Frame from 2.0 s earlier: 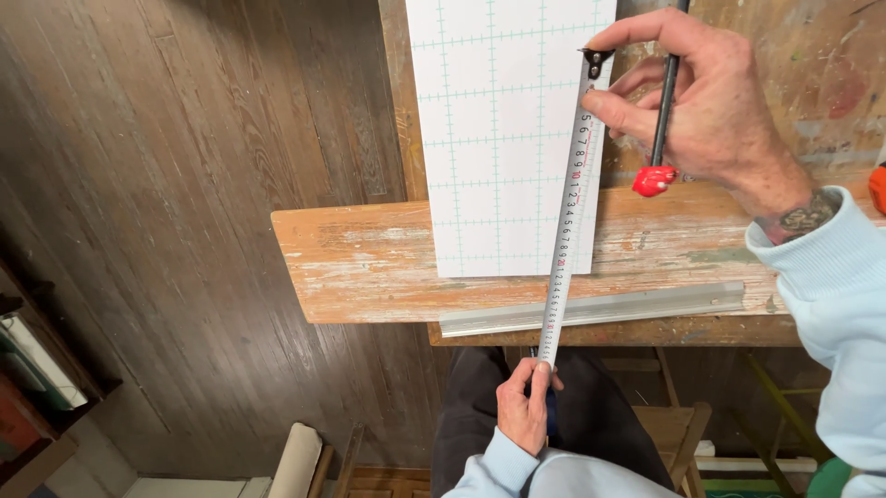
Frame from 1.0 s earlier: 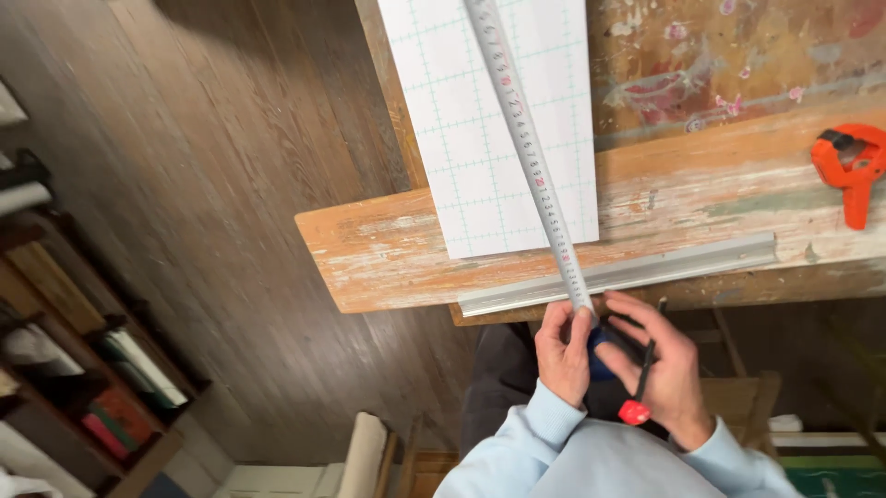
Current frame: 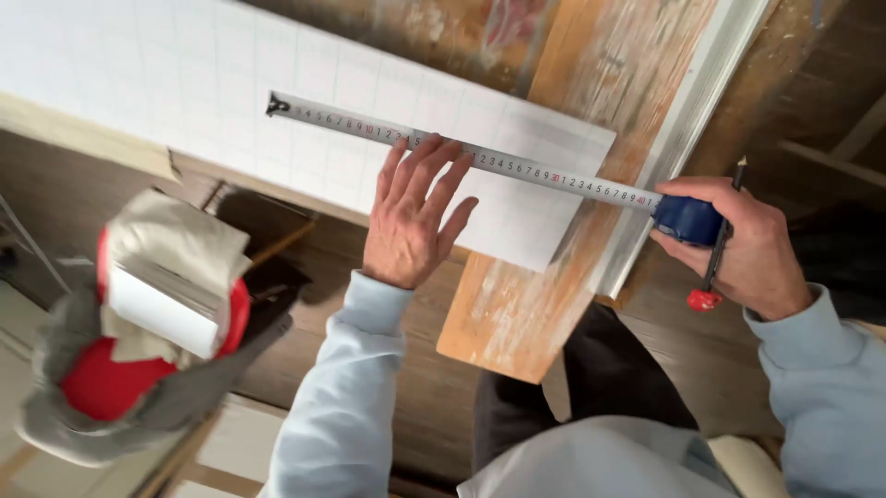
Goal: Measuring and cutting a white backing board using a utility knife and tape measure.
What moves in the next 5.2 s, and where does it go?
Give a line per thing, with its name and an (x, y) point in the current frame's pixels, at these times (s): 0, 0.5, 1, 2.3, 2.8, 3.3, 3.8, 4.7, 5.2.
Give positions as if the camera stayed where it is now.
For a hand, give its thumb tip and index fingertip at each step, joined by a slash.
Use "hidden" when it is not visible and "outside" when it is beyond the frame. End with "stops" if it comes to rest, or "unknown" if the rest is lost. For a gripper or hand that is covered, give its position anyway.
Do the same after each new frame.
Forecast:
blue tape measure: (556, 180) (539, 168) (558, 163) (588, 275) (628, 227) (603, 175) (555, 173) (556, 183) (553, 186)
black pencil with red topper: (721, 238) (682, 239) (724, 236) (754, 383) (728, 290) (731, 235) (729, 256) (739, 292) (739, 298)
left hand: (475, 205)/(470, 162) (468, 149)/(476, 142) (451, 128)/(462, 118) (666, 119)/(718, 117) (692, 111)/(698, 109) (607, 125)/(664, 87) (482, 171)/(505, 147) (483, 163)/(498, 141) (479, 160)/(496, 139)
right hand: (657, 238)/(672, 194) (626, 228)/(645, 180) (663, 239)/(674, 192) (695, 348)/(714, 312) (672, 283)/(698, 234) (669, 229)/(696, 180) (669, 238)/(691, 196) (677, 265)/(690, 217) (677, 272)/(684, 223)

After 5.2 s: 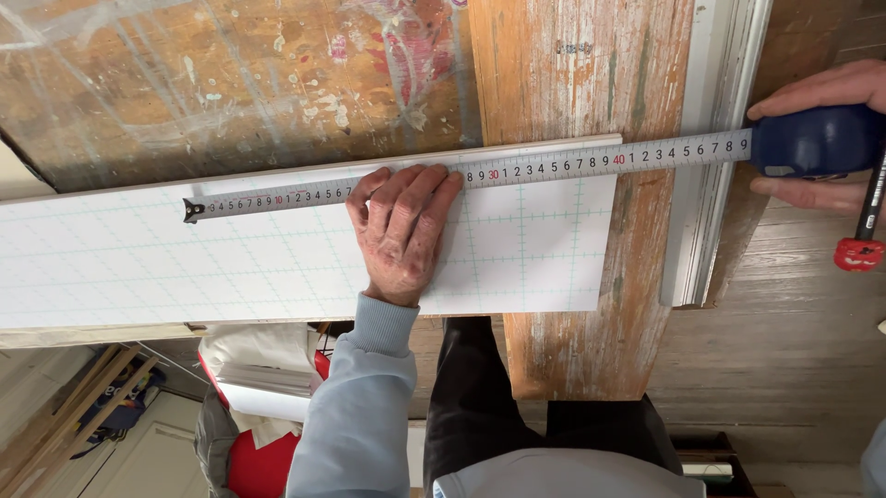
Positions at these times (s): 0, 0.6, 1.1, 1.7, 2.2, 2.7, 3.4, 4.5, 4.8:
blue tape measure: (556, 167) (553, 168) (557, 167) (558, 166) (557, 167) (553, 166) (566, 159) (358, 186) (371, 185)
black pencil with red topper: (874, 201) (865, 229) (860, 245) (852, 144) (848, 201) (803, 199) (720, 196) (542, 215) (563, 210)
right hand: (765, 186)/(756, 119) (764, 185)/(752, 122) (763, 177)/(762, 110) (768, 172)/(785, 76) (777, 155)/(806, 49) unknown

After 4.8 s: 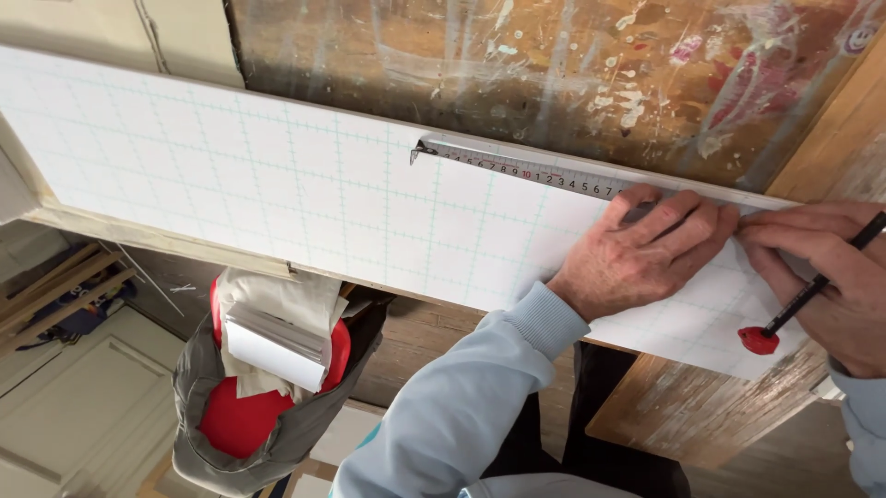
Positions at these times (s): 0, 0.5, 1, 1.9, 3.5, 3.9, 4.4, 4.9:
blue tape measure: (581, 185) (744, 216) (722, 214) (671, 208) (636, 203) (561, 187) (555, 185) (553, 186)
black pencil with red topper: (820, 281) (811, 283) (822, 287) (802, 298) (788, 284) (664, 207) (664, 208) (657, 209)
left hand: (698, 243)/(731, 210) (682, 253)/(731, 218) (527, 210)/(549, 183) (525, 200)/(538, 177) (526, 203)/(542, 173) (514, 202)/(535, 171) stops
right hand: (750, 244)/(762, 234) (793, 252)/(776, 228) (806, 249)/(789, 235) (781, 259)/(779, 244) (677, 229)/(676, 179) (581, 176)/(589, 164) (576, 179)/(586, 166) (571, 179)/(580, 166)

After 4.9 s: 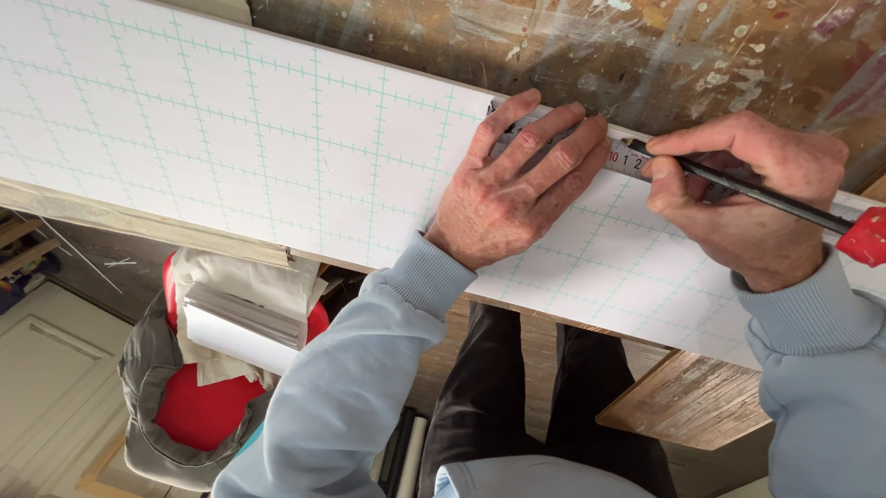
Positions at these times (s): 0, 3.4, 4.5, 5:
blue tape measure: (631, 162) (818, 377) (766, 382) (795, 393)
black pencil with red topper: (759, 194) hidden outside outside
left hand: (572, 175)/(606, 141) (556, 315)/(570, 318) (522, 326)/(545, 324) (524, 330)/(544, 326)

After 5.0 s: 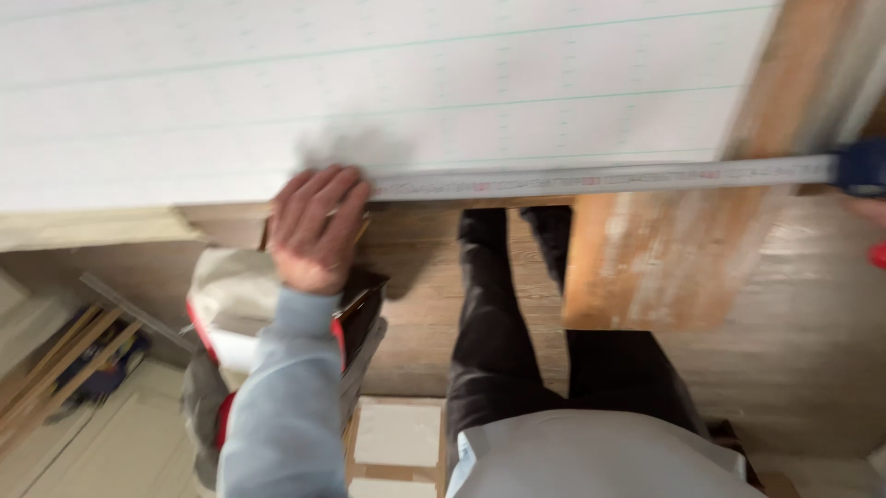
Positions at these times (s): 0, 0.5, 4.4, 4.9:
blue tape measure: (637, 177) (645, 187) (572, 191) (410, 197)
black pencil with red topper: outside outside hidden (462, 204)
left hand: (362, 200)/(366, 184) (369, 191)/(379, 184) (392, 200)/(395, 179) (376, 211)/(372, 188)

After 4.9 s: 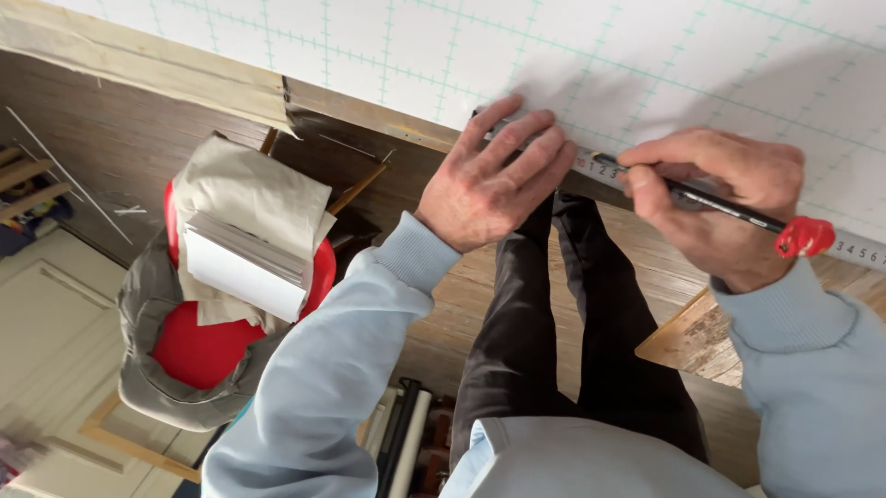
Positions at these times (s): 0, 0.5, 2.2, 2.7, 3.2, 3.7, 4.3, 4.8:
blue tape measure: (609, 172) (597, 172) (739, 222) (831, 244) (825, 252) (835, 247) (865, 241) (875, 241)
black pencil with red topper: (720, 205) (691, 195) hidden hidden outside outside outside outside
left hand: (550, 172)/(571, 145) (542, 175)/(563, 148) (545, 178)/(566, 153) (549, 165)/(578, 148) (557, 159)/(583, 148) (552, 158)/(573, 154) (561, 142)/(563, 132) (559, 140)/(554, 132)

